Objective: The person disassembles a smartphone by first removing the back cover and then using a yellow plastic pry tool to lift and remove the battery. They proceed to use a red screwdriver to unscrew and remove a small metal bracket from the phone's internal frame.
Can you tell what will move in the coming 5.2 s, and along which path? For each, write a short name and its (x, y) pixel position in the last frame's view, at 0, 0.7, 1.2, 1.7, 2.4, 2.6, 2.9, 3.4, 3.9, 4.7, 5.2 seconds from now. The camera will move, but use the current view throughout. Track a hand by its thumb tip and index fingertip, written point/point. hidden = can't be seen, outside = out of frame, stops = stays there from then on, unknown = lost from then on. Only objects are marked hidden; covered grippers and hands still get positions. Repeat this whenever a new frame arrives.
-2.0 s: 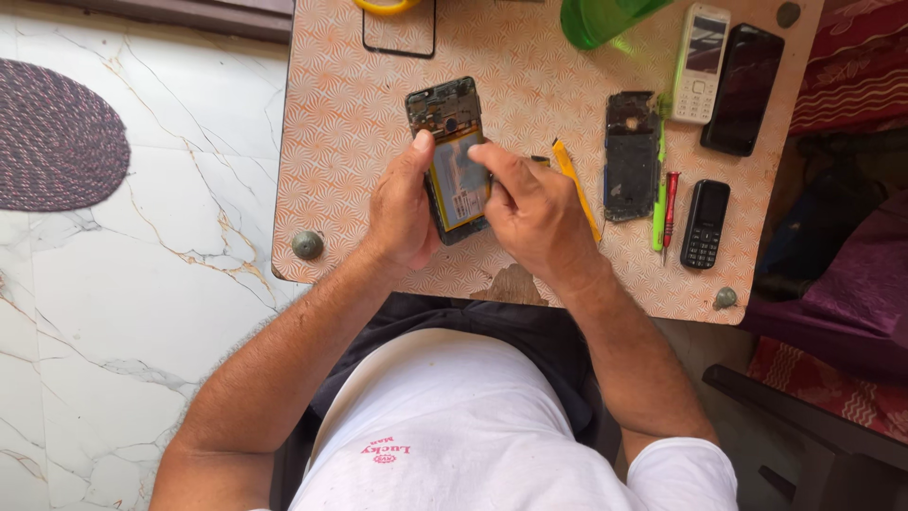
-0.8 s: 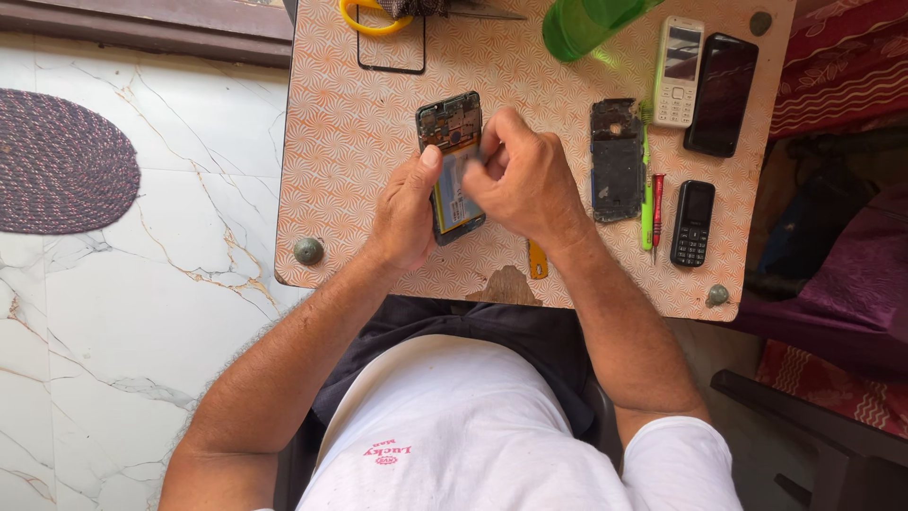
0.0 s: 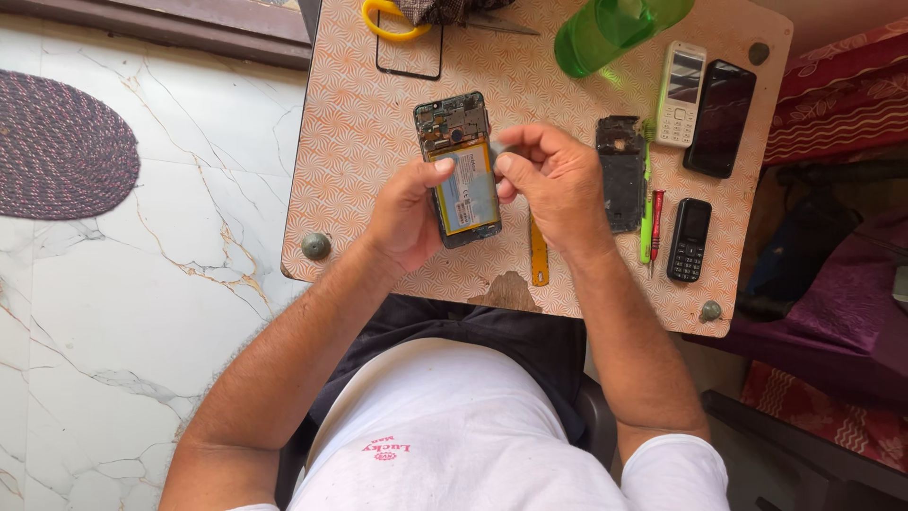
opened smartphone with cracked screen: (458, 169) (445, 162) (451, 162) (451, 177) (449, 180) (450, 188) (455, 186) (453, 188) (447, 190) (456, 188) (459, 189)
left hand: (444, 163)/(489, 153) (424, 145)/(474, 135) (414, 168)/(355, 76) (448, 153)/(452, 144) (453, 148)/(454, 147) (452, 154)/(456, 152) (453, 155)/(451, 157) (468, 163)/(465, 152) (467, 170)/(463, 159) (467, 157)/(462, 150) (472, 161)/(470, 157)
right hand: (502, 161)/(498, 143) (484, 182)/(510, 123) (502, 175)/(503, 160) (487, 194)/(481, 157) (471, 195)/(476, 163) (471, 180)/(478, 163) (475, 166)/(487, 158) (483, 161)/(487, 144) (489, 182)/(488, 167) (494, 170)/(493, 164) (497, 167)/(499, 159)

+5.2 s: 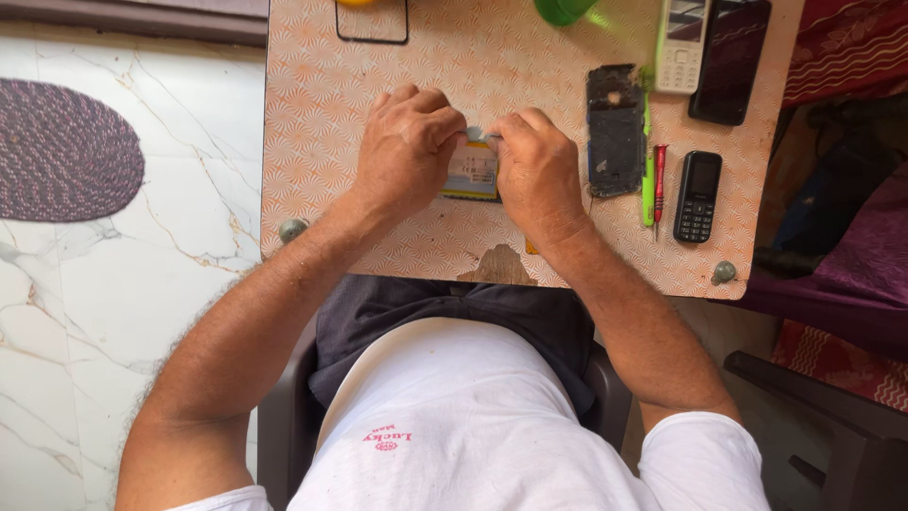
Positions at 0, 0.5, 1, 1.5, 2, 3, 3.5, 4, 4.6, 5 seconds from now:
flat yellow-edged phone battery: (468, 168) (466, 166) (462, 172) (465, 165) (466, 164) (460, 195) (467, 212) (465, 235) (507, 121) (522, 81)
left hand: (465, 136)/(463, 132) (465, 129)/(459, 130) (443, 135)/(442, 75) (420, 190)/(434, 105) (420, 190)/(437, 105) (423, 193)/(438, 104) (412, 186)/(442, 110) (409, 189)/(439, 116) (395, 172)/(460, 138) (408, 172)/(392, 132)
right hand: (493, 140)/(493, 131) (502, 137)/(494, 129) (498, 147)/(498, 137) (499, 139)/(496, 135) (488, 161)/(481, 133) (493, 204)/(488, 192) (502, 227)/(497, 233) (510, 246)/(500, 250) (538, 153)/(540, 124) (543, 105)/(549, 81)

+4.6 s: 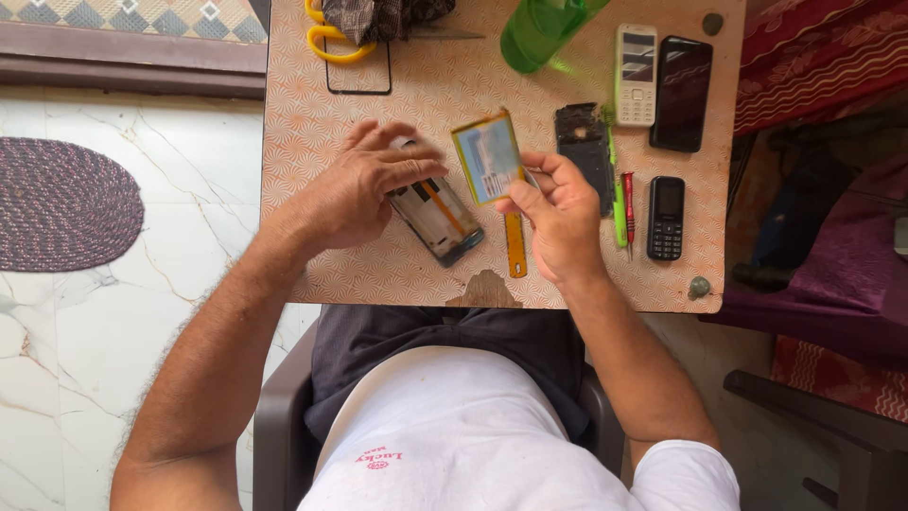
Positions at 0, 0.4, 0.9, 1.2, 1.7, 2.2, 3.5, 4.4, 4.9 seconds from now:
opened smartphone with cracked screen: (427, 203) (431, 205) (429, 188) (431, 196) (455, 207) (462, 176) (442, 171) (444, 188) (449, 191)
flat yellow-edged phone battery: (490, 156) (502, 120) (508, 99) stops
yellow plastic cutter-style pry tool: (539, 195) (539, 195) (539, 195) (539, 195) (539, 195) (539, 195) (539, 195) (540, 193) (520, 200)
left hand: (387, 204)/(447, 172) (400, 204)/(384, 168) (410, 211)/(387, 154) (440, 271)/(412, 203) (440, 263)/(434, 248) (449, 185)/(464, 162) (446, 167)/(464, 148) (453, 182)/(466, 166) (460, 184)/(468, 176)
right hand: (518, 184)/(520, 158) (522, 141)/(527, 120) (475, 175)/(490, 144) (445, 224)/(455, 177) (470, 201)/(473, 177) (489, 183)/(483, 174) (576, 207)/(578, 194) (543, 201)/(537, 185) (517, 204)/(521, 184)

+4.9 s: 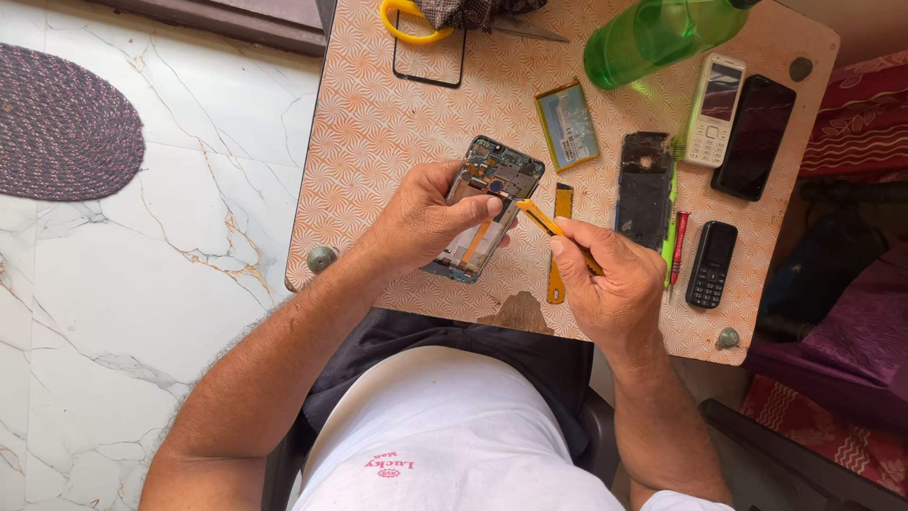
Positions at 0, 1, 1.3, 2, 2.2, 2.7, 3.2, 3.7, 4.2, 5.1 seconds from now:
right hand: (554, 238)/(562, 218) (551, 233)/(560, 215) (553, 233)/(562, 214) (559, 229)/(564, 210) (561, 229)/(568, 209) (561, 227)/(568, 216) (567, 231)/(554, 218) (560, 227)/(560, 229) (551, 220)/(561, 219) (545, 220)/(552, 223)

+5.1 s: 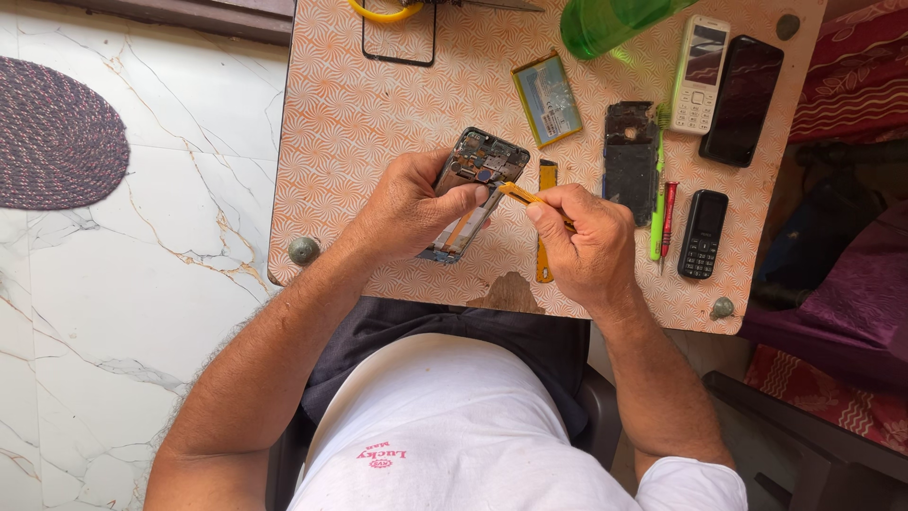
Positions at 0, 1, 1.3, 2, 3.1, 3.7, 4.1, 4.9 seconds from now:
opened smartphone with cracked screen: (472, 196) (463, 191) (459, 186) (521, 181) (517, 200) (519, 202) (518, 194) (497, 173)
yellow plastic cutter-style pry tool: (542, 207) (577, 202) (561, 203) hidden (578, 213) stops
left hand: (482, 195)/(488, 185) (474, 185)/(481, 176) (468, 173)/(477, 169) (480, 181)/(465, 173) (465, 157)/(474, 146) (480, 187)/(479, 147) (479, 185)/(480, 136) (475, 204)/(496, 156)
right hand: (531, 204)/(538, 207) (570, 204)/(579, 201) (527, 222)/(547, 191) (589, 238)/(513, 188) (581, 259)/(503, 216) (582, 261)/(506, 215) (580, 253)/(508, 208) (483, 273)/(534, 204)

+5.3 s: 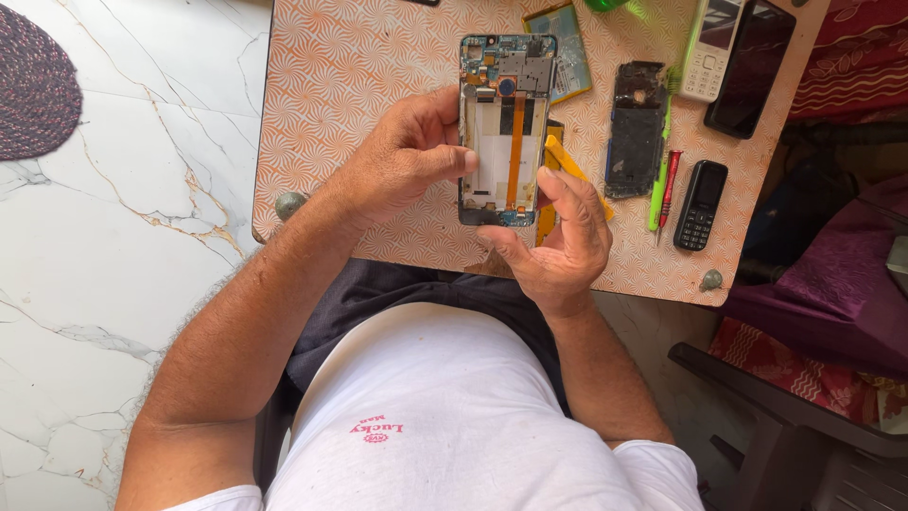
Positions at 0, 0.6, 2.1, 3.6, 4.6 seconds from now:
left hand: (478, 163)/(500, 121) (473, 161)/(501, 116) (491, 174)/(507, 99) (489, 164)/(499, 107) (491, 168)/(496, 124)
right hand: (480, 238)/(540, 176) (481, 243)/(540, 187) (524, 213)/(542, 171) (493, 226)/(545, 179) (496, 230)/(545, 188)

